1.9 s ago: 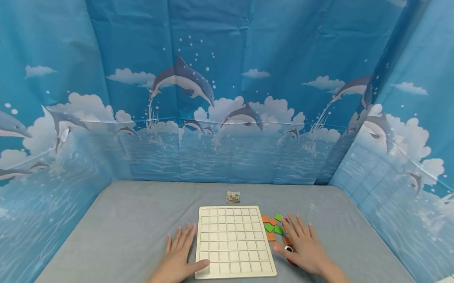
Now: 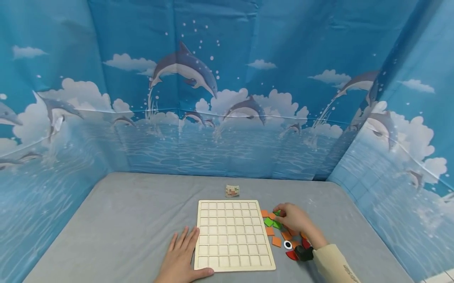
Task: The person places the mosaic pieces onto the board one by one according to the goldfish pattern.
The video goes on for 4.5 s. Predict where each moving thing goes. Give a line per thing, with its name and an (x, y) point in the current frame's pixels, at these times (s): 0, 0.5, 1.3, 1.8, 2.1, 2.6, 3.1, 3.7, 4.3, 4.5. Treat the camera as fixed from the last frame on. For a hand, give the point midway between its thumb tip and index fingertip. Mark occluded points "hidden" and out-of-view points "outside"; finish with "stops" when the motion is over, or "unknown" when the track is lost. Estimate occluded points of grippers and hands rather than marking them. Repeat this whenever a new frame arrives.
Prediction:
orange round mosaic piece: (272, 216) (272, 216) (273, 214) (239, 211) (221, 218) (208, 220) (204, 221) stops
right hand: (280, 217) (279, 218) (277, 212) (243, 210) (228, 216) (215, 218) stops

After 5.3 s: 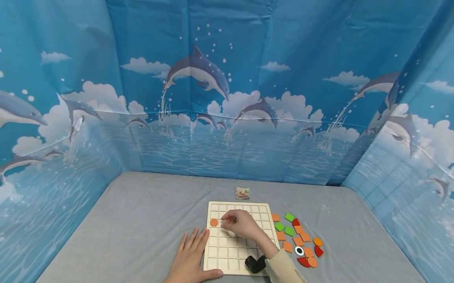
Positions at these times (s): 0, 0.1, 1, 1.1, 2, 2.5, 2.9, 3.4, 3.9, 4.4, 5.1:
orange round mosaic piece: (313, 262) (313, 262) (313, 262) (313, 262) (313, 262) (312, 261) (312, 260) (315, 265) (315, 268) (313, 267) (276, 254)
right hand: (229, 223) (234, 223) (295, 240) (301, 244) (316, 262) (315, 261) (315, 261) (319, 267) (321, 270) (317, 266) (283, 255)

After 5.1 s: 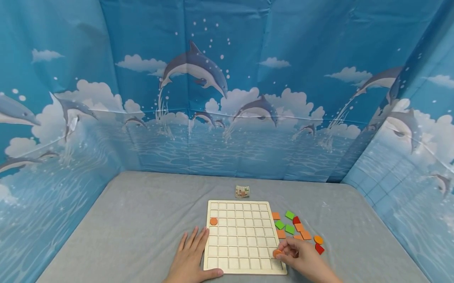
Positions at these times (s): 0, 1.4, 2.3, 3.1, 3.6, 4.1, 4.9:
orange round mosaic piece: (277, 254) (215, 241) stops
right hand: (283, 254) (222, 240) (221, 238) (221, 239) (221, 239) (221, 240) (267, 232)

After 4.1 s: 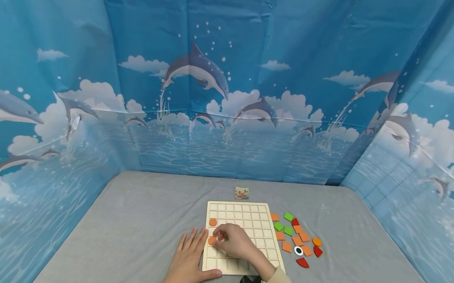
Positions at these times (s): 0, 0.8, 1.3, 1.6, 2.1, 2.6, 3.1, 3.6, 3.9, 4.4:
yellow-orange round mosaic piece: (316, 241) (316, 241) (316, 241) (316, 241) (316, 241) (317, 242) (318, 243) (317, 244) (313, 239) (298, 236)
right hand: (220, 241) (266, 232) (307, 228) (320, 233) (323, 238) (325, 243) (323, 244) (323, 243) (319, 239) (301, 235)

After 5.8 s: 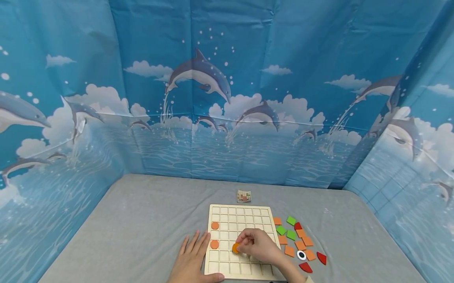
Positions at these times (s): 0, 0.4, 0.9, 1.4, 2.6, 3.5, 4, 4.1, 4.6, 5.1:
yellow-orange round mosaic piece: (236, 248) (228, 252) (225, 253) stops
right hand: (244, 247) (236, 251) (232, 253) (231, 253) (230, 254) (233, 253) (229, 255) (229, 256) (234, 256) (268, 231)

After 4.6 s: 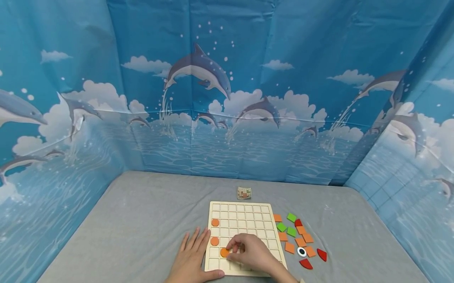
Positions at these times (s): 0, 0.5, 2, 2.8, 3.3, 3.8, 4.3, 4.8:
red quarter-circle mosaic piece: (298, 222) (298, 222) (299, 221) (301, 223) (290, 216) (267, 219) (249, 221) (237, 222)
right hand: (234, 254) (268, 229) (306, 223) (310, 222) (299, 216) (275, 218) (257, 219) (246, 221)

